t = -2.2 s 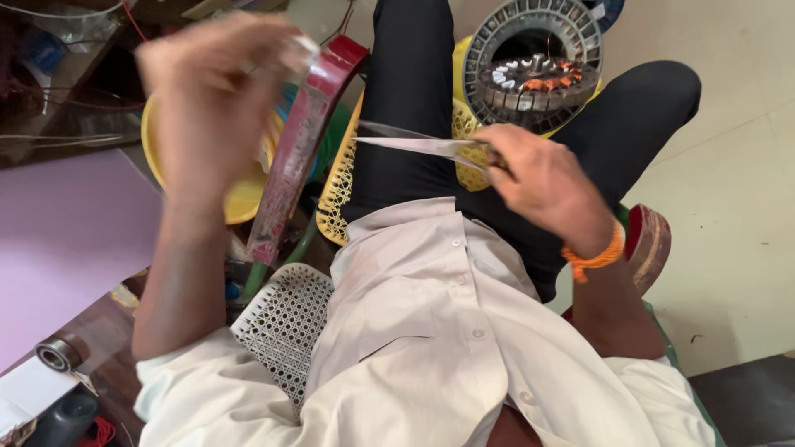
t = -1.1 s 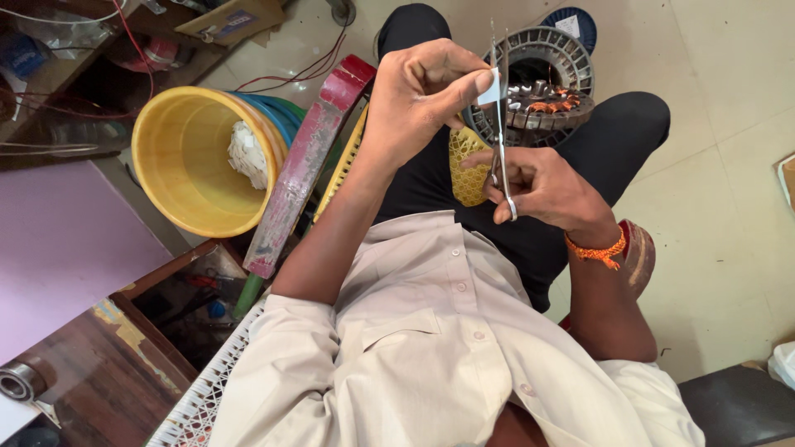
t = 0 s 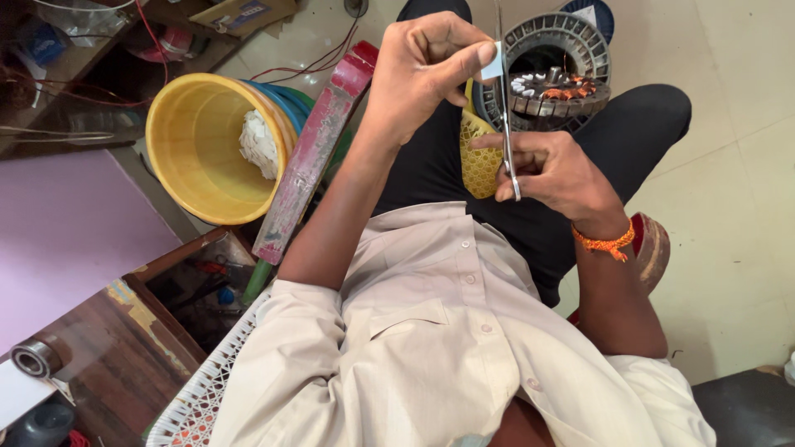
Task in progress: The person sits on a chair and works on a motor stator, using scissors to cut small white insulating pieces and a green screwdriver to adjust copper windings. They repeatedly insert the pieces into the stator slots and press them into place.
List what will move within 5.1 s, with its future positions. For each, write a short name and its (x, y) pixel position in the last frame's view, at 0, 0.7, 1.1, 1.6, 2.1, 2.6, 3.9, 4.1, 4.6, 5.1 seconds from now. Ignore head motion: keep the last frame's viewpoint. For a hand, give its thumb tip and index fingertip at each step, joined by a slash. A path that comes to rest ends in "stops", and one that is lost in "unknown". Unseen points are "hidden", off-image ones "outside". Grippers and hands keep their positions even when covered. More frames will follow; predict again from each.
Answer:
metal scissors: (506, 109) (626, 98) (586, 80) (590, 106) (602, 77) (485, 127) (486, 130) (483, 128) (534, 113) (476, 130)
small white insulating piece: (492, 61) (512, 139) (507, 131) (506, 125) (508, 106) (476, 68) (465, 70) (462, 68) (434, 48) (445, 70)
left hand: (489, 45)/(491, 49) (513, 137)/(520, 60) (505, 135)/(528, 100) (512, 128)/(520, 117) (505, 110)/(522, 87) (468, 58)/(473, 47) (459, 57)/(462, 57) (457, 52)/(461, 57) (429, 48)/(443, 26) (432, 67)/(442, 54)
right hand: (495, 196)/(478, 147) (527, 125)/(548, 86) (521, 133)/(527, 102) (507, 133)/(524, 110) (509, 124)/(517, 107) (476, 198)/(460, 162) (490, 193)/(468, 161) (493, 190)/(467, 160) (493, 180)/(489, 132) (480, 211)/(461, 165)

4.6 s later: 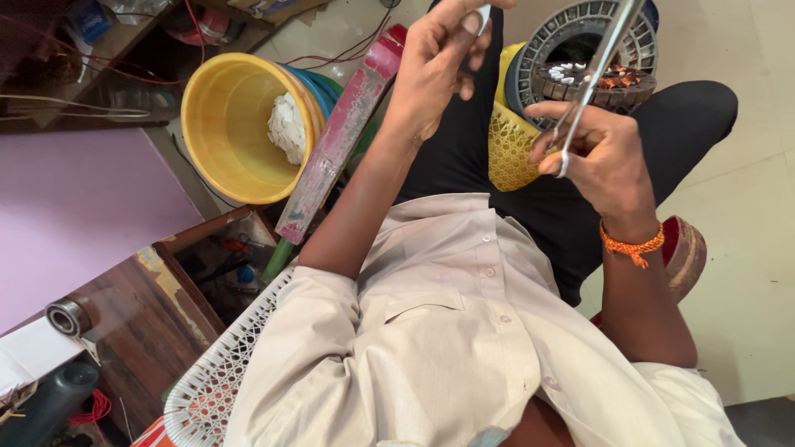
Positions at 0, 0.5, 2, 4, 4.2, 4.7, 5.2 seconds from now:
metal scissors: (586, 89) (520, 108) (535, 91) outside outside outside hidden
small white insulating piece: (482, 17) (493, 39) (493, 26) outside outside (510, 69) (550, 117)
left hand: (478, 16)/outside (480, 36)/(491, 23) (483, 43)/outside outside outside (511, 69)/(512, 68) (545, 112)/(546, 117)
right hand: (534, 161)/(532, 112) (516, 196)/(499, 147) (517, 167)/(503, 129) outside outside (522, 68)/(524, 47) (551, 124)/(560, 116)

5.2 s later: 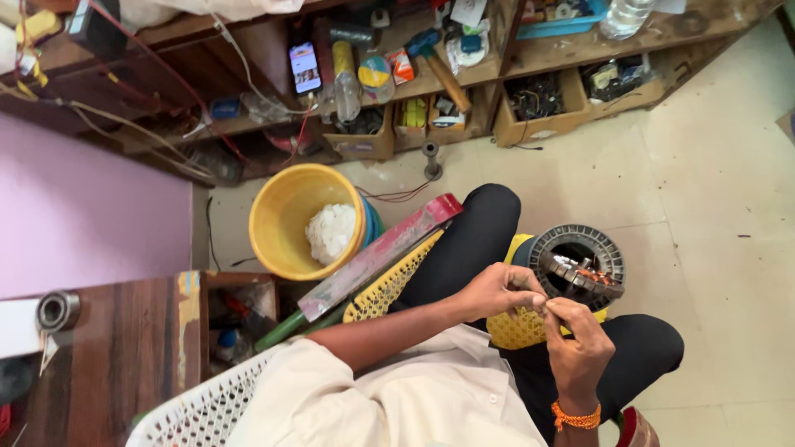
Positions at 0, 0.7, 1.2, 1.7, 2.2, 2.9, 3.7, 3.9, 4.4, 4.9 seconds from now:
small white insulating piece: (545, 303) (553, 303) (562, 304) (566, 302) (551, 311) (539, 302) (533, 303) (544, 313) (534, 334) (608, 327)
motor stator with copper windings and shaft: (581, 276) (581, 276) (581, 276) (581, 276) (581, 276) (581, 276) (581, 276) (581, 276) (581, 276) (581, 295)
left hand: (542, 298)/(541, 303) (546, 307)/(549, 298) (559, 307)/(560, 300) (557, 300)/(564, 294) (550, 302)/(549, 305) (536, 301)/(540, 294) (532, 306)/(532, 298) (538, 327)/(545, 312) (521, 321)/(539, 315) (563, 297)/(594, 279)
right hand: (545, 308)/(554, 305) (556, 309)/(557, 302) (569, 307)/(569, 301) (569, 305)/(576, 295) (555, 312)/(563, 310) (544, 306)/(544, 298) (531, 307)/(537, 302) (547, 314)/(548, 311) (535, 333)/(532, 342) (614, 329)/(617, 334)

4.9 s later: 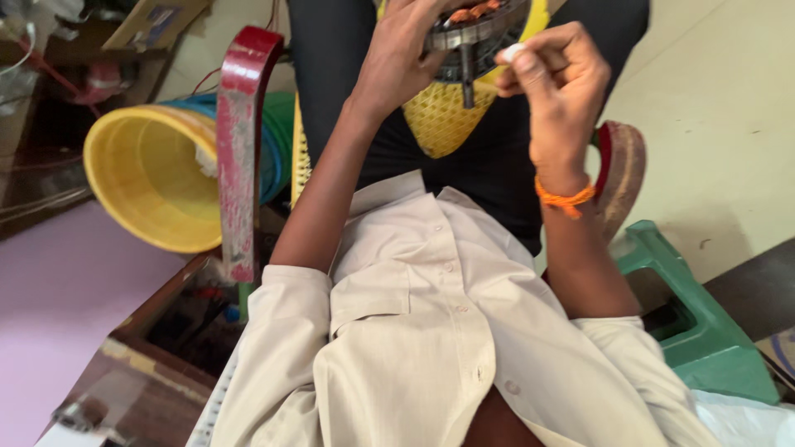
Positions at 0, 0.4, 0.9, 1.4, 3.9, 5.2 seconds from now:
small white insulating piece: (513, 52) (480, 13) (481, 8) (510, 12) hidden hidden
motor stator with copper windings and shaft: (472, 25) outside outside outside hidden outside
green screwdriver: hidden hidden hidden hidden (625, 48) (528, 6)
left hand: (455, 45)/outside outside (467, 6)/outside (467, 7)/outside unknown
right hand: (520, 51)/(527, 53) (488, 14)/(494, 15) (489, 13)/(497, 8) (517, 10)/(512, 6) (656, 54)/(708, 17) (514, 20)/outside

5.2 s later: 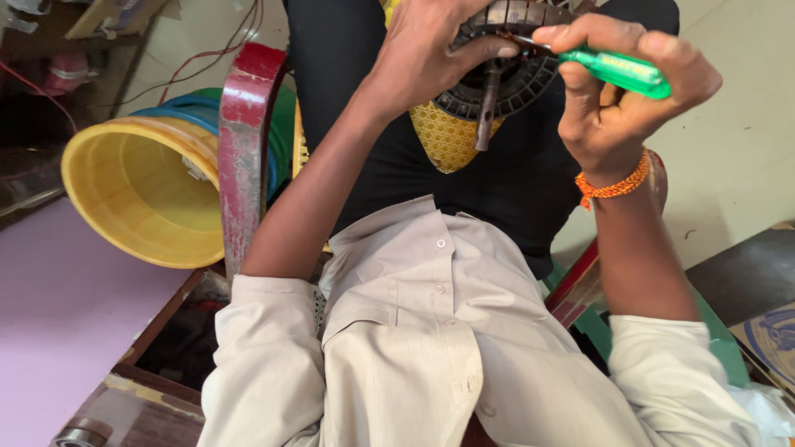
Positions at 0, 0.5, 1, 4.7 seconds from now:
green screwdriver: (584, 60) (656, 13) (615, 21) (533, 204)
right hand: (564, 69)/(650, 40) (667, 29)/outside (600, 29)/outside (552, 50)/(566, 58)

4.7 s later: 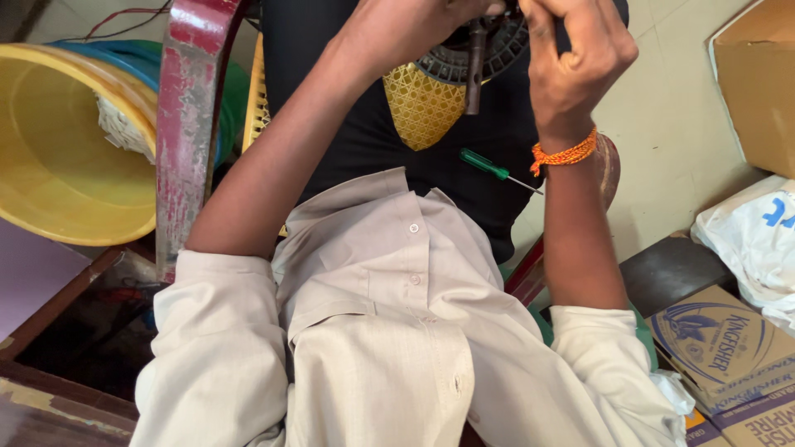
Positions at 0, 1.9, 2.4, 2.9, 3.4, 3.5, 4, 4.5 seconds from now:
small white insulating piece: hidden outside (500, 21) (485, 44) (479, 53) (481, 49) (480, 55) hidden
motor stator with copper windings and shaft: hidden outside outside (484, 23) (477, 35) (479, 31) (478, 38) (473, 42)
right hand: outside/(544, 1) (543, 7)/outside outside (486, 54)/(531, 2) (482, 61)/(501, 16) (482, 55)/(501, 8) (483, 57)/(503, 8) (484, 53)/(494, 18)

